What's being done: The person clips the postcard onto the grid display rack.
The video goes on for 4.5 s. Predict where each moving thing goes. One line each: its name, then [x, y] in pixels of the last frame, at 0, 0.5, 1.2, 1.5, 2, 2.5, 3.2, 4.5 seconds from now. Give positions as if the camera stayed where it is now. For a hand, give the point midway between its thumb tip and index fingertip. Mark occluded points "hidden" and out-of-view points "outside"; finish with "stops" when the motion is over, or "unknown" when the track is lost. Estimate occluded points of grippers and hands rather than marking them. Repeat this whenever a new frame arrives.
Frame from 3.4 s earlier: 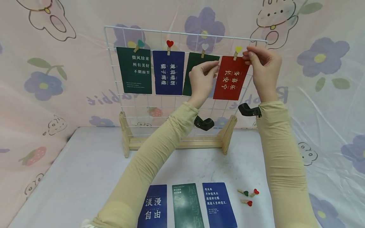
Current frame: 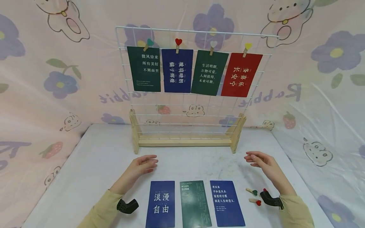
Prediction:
left hand: [156, 161] [151, 169] [150, 174] [151, 175] [153, 180] [153, 183] [152, 186] [151, 181]
right hand: [251, 155] [255, 164] [257, 171] [258, 173] [262, 174] [265, 176] [271, 182] [271, 192]

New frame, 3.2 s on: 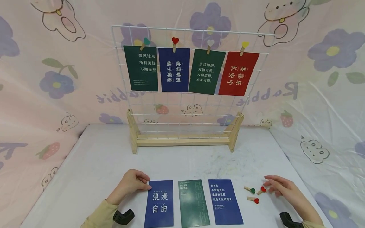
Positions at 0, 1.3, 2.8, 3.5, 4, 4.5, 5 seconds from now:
blue postcard with four large white characters: [159, 203] [157, 198] [157, 194] [160, 181] [158, 173] [157, 168] [157, 163]
wooden clip with red heart: [262, 191] [262, 191] [259, 188] [248, 172] [230, 155] [210, 147] [199, 142]
left hand: [151, 186] [149, 180] [149, 176] [147, 166] [146, 158] [146, 153] [146, 148]
right hand: [269, 180] [268, 190] [262, 187] [251, 170] [232, 153] [212, 144] [201, 140]

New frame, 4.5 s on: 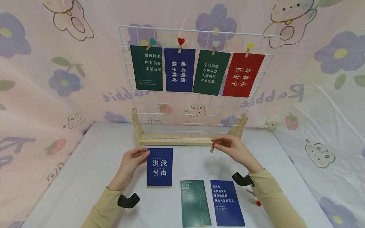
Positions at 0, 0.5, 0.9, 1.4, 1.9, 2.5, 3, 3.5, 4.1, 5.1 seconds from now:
blue postcard with four large white characters: [160, 167] [160, 162] [159, 158] [158, 153] [158, 148] [157, 142] [156, 134] [155, 127] [155, 121] [155, 117]
wooden clip with red heart: [213, 147] [202, 142] [195, 140] [185, 138] [180, 137] [177, 133] [173, 124] [168, 117] [164, 109] [160, 100]
left hand: [149, 152] [149, 147] [148, 144] [146, 141] [146, 137] [145, 131] [143, 123] [143, 115] [143, 109] [143, 105]
right hand: [215, 144] [204, 141] [197, 139] [188, 138] [183, 134] [179, 132] [177, 122] [172, 115] [167, 106] [162, 97]

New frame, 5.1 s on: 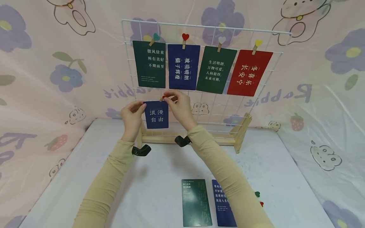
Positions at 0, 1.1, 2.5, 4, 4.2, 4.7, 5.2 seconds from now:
wooden clip with red heart: [163, 98] [159, 99] [155, 100] stops
right hand: [165, 95] [161, 96] [155, 97] [157, 97] [157, 98] [162, 98] [169, 104]

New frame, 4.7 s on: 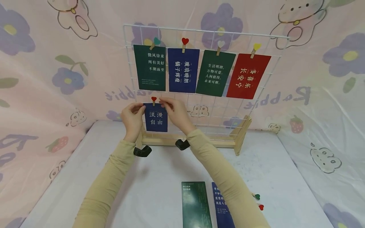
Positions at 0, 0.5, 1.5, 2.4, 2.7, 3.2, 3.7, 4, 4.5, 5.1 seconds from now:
left hand: [144, 104] [143, 107] [162, 130] [173, 151] [175, 160] [177, 172] [182, 178] [183, 181] [184, 184] [185, 186]
right hand: [162, 100] [169, 106] [192, 121] [222, 143] [233, 150] [250, 161] [256, 175] [261, 179] [262, 182] [263, 183]

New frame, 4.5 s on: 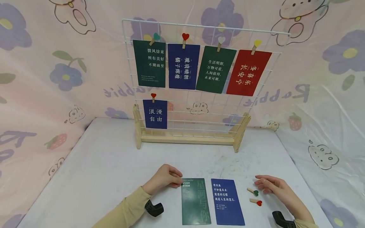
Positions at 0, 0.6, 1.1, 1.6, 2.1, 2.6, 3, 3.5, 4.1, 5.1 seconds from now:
green postcard with faint large characters: [196, 201] [196, 201] [196, 200] [196, 198] [192, 189] [190, 183] [188, 181] [186, 176] [183, 172] [184, 164]
wooden clip with dark green heart: [253, 191] [253, 191] [253, 191] [253, 191] [253, 191] [252, 191] [253, 189] [249, 176] [241, 162] [219, 149]
left hand: [184, 181] [184, 183] [184, 183] [184, 179] [182, 171] [179, 167] [177, 165] [175, 161] [172, 156] [172, 148]
right hand: [261, 179] [262, 180] [262, 180] [263, 185] [258, 191] [257, 194] [258, 191] [254, 175] [243, 161] [223, 149]

